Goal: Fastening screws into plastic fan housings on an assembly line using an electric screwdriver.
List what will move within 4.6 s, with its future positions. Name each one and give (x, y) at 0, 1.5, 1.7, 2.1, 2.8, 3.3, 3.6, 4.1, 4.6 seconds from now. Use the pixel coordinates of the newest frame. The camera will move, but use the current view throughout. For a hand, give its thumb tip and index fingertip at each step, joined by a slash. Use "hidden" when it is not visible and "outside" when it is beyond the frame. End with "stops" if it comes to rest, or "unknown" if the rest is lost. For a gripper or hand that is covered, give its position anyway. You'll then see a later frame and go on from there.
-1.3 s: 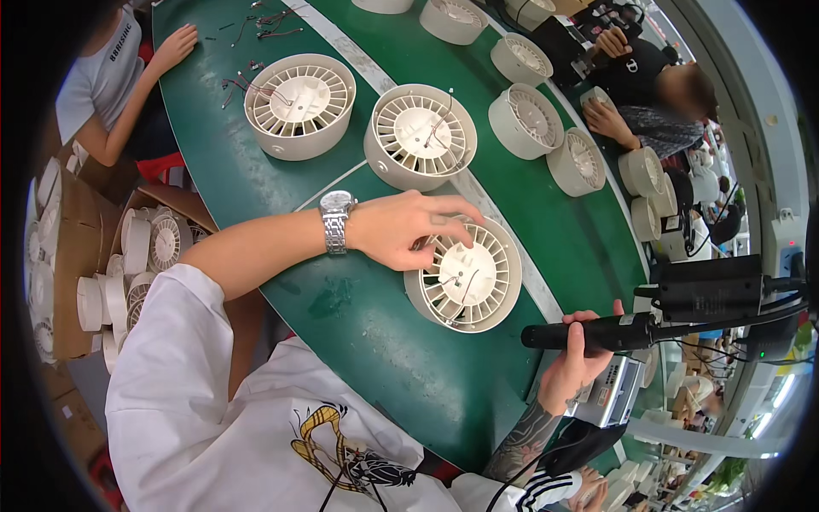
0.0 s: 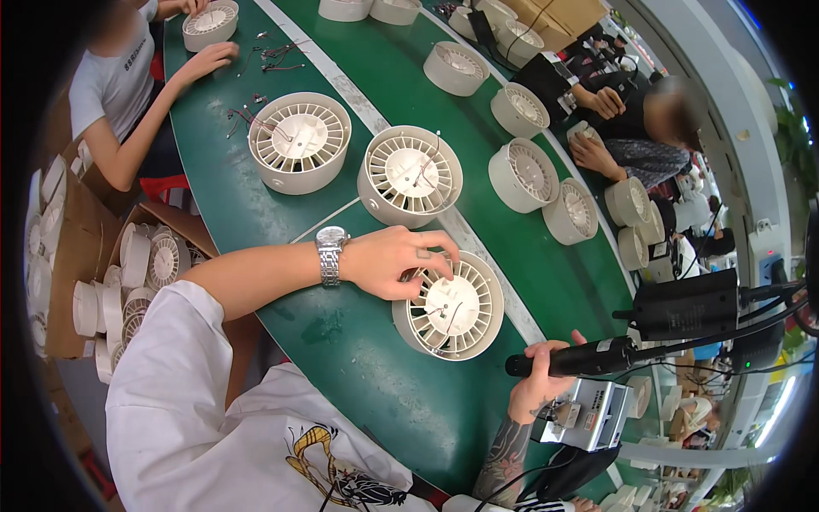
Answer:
black electric screwdriver: (576, 360) (641, 263) (646, 257) (645, 240) (625, 371) (618, 403) (612, 408) (612, 416) (596, 439)
white round fan housing: (448, 305) (393, 309) (397, 304) (399, 290) (467, 270) (481, 267) (489, 267) (504, 274) (509, 279)
left hand: (415, 279)/(445, 279) (344, 305)/(357, 261) (348, 299)/(361, 254) (352, 283)/(366, 238) (434, 260)/(477, 232) (431, 331)/(432, 326) (427, 343)/(408, 331) (447, 344)/(415, 327) (453, 344)/(417, 326)
right hand: (542, 345)/(577, 330) (618, 251)/(649, 216) (623, 245)/(654, 211) (621, 230)/(640, 205) (618, 418)/(673, 300) (603, 464)/(681, 354) (601, 473)/(677, 375) (601, 482)/(681, 383) (582, 497)/(660, 428)

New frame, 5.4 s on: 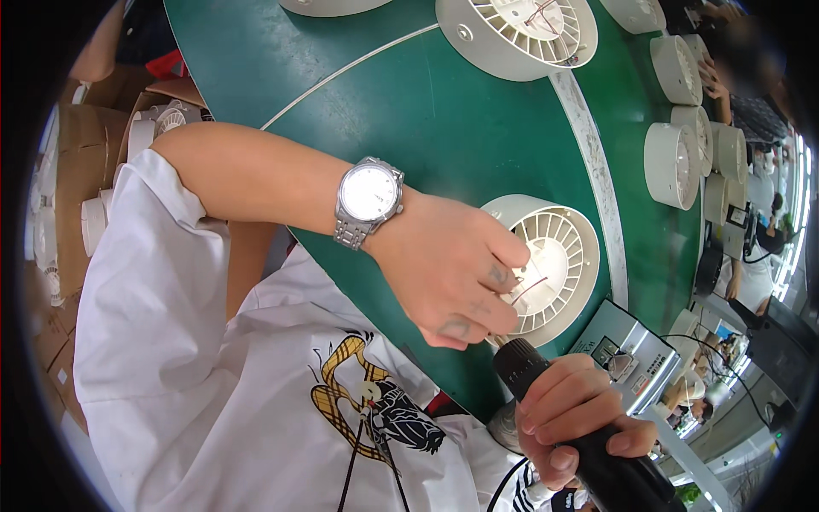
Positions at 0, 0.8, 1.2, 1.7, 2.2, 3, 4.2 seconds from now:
black electric screwdriver: (582, 433) (632, 395) (629, 359) (634, 360) (643, 328) (531, 379) (498, 384)
white round fan housing: (527, 270) (443, 226) (410, 226) (412, 224) (398, 230) (378, 218) (371, 213)
left hand: (481, 319)/(452, 300) (399, 284)/(377, 270) (364, 302)/(342, 272) (363, 296)/(341, 270) (367, 298)/(340, 274) (373, 284)/(342, 272) (365, 283)/(338, 272)
right hand: (549, 467)/(621, 442) (647, 396)/(671, 371) (638, 342)/(630, 339) (642, 338)/(651, 333) (660, 315)/(669, 304) (527, 419)/(614, 347) (455, 413)/(544, 385)

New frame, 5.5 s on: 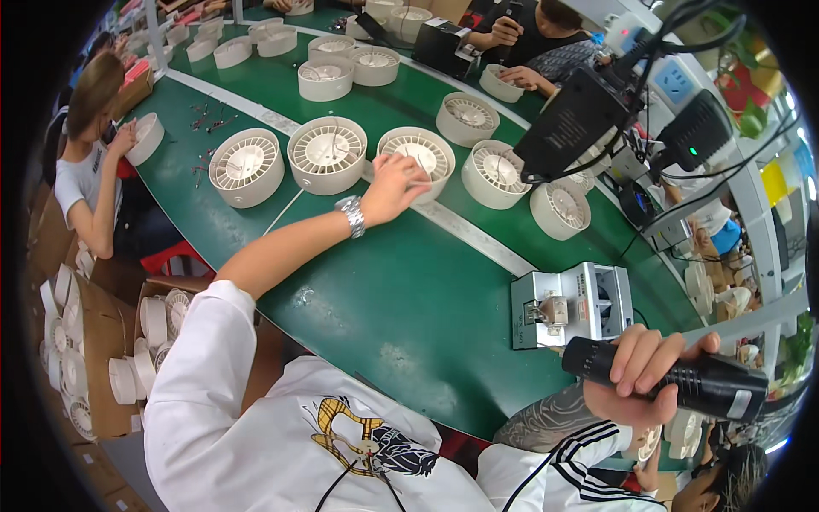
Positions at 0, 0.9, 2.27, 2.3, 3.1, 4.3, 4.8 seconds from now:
black electric screwdriver: (665, 376) (631, 295) (562, 304) (555, 303) (502, 301) (675, 375) (687, 384)
white round fan housing: (415, 163) (490, 185) stops
white round fan housing: (496, 173) (458, 267) (438, 289) (439, 289) (432, 280) (551, 227) (551, 227)
left hand: (425, 190)/(424, 183) (412, 287)/(419, 273) (398, 311)/(399, 298) (398, 312)/(398, 299) (398, 310)/(400, 298) (524, 175)/(529, 166) (532, 149)/(542, 146)
right hand: (670, 395)/(712, 330) (605, 278)/(635, 252) (563, 294)/(581, 261) (555, 298)/(575, 263) (487, 317)/(516, 272) (662, 385)/(695, 341) (667, 399)/(701, 345)

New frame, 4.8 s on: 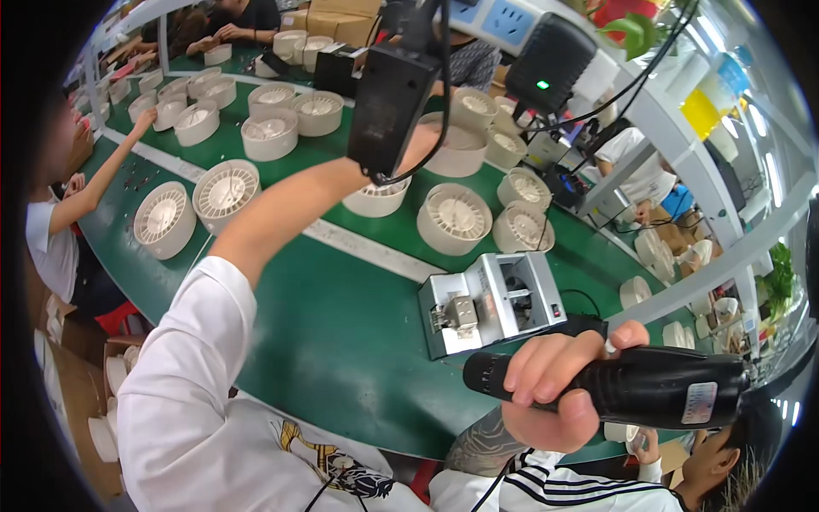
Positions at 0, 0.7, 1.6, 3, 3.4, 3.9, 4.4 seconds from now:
black electric screwdriver: (608, 381) (496, 370) (433, 348) (364, 287) (363, 282) (358, 279) (335, 271)
white round fan housing: (453, 143) (335, 379) (328, 373) (327, 368) stops
left hand: (427, 148)/(438, 142) (287, 346)/(281, 344) (283, 365)/(284, 353) (305, 348)/(324, 328) stops
right hand: (575, 407)/(625, 322) (507, 393)/(546, 290) (432, 370)/(481, 277) (352, 297)/(370, 230) (348, 293)/(368, 230) (343, 291)/(365, 228) (318, 282)/(340, 221)

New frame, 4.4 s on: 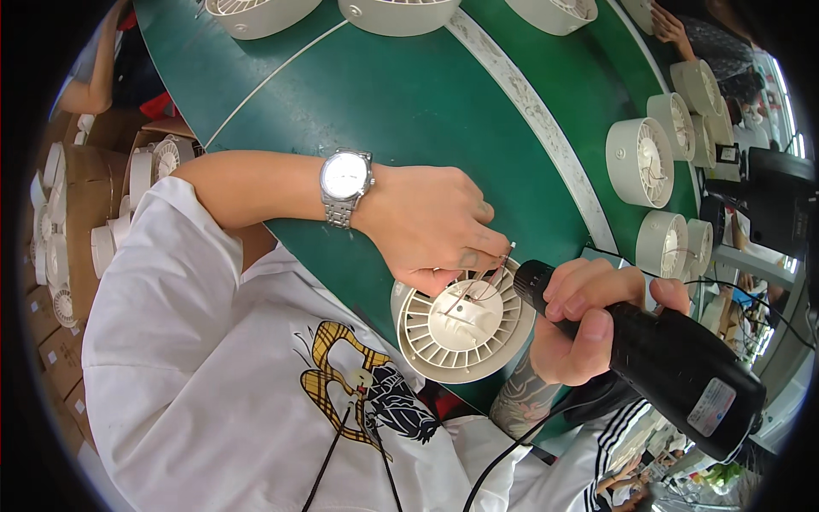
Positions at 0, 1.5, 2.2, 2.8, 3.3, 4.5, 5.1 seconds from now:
black electric screwdriver: (640, 355) (703, 396) (699, 336) (700, 362) (695, 340) (663, 385) (635, 322)
white round fan housing: (463, 317) (461, 300) (461, 298) (458, 301) (460, 304) (453, 309) (451, 307)
left hand: (450, 271)/(487, 261) (437, 245)/(482, 243) (437, 242)/(479, 237) (437, 245)/(477, 241) (436, 253)/(472, 244) (446, 262)/(438, 241) (440, 261)/(422, 238)
right hand: (599, 327)/(680, 266) (711, 364)/(744, 357) (692, 305)/(724, 289) (700, 332)/(730, 314) (680, 313)/(714, 297) (676, 393)/(727, 336) (606, 291)/(665, 246)

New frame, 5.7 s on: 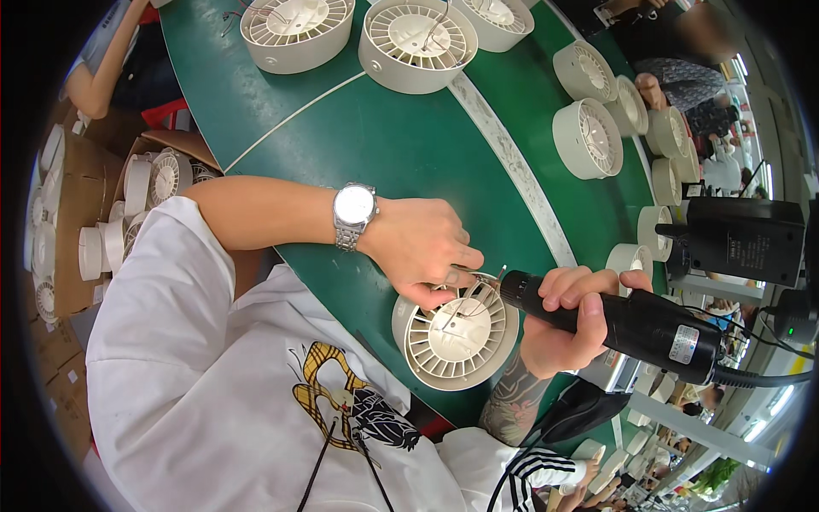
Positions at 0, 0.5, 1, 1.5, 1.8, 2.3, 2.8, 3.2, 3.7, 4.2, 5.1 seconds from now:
black electric screwdriver: (613, 322) (612, 317) (608, 325) (606, 306) (608, 310) (646, 463) (658, 500) (655, 501) (654, 500) (652, 446) (620, 286)
white round fan housing: (456, 330) (455, 330) (455, 330) (454, 328) (452, 329) (462, 331) (548, 238) (585, 166) (596, 163) stops
white round fan housing: (494, 19) (494, 19) (494, 19) (494, 19) (494, 19) (494, 19) (494, 19) (494, 19) (543, 65) (562, 66) (486, 205)

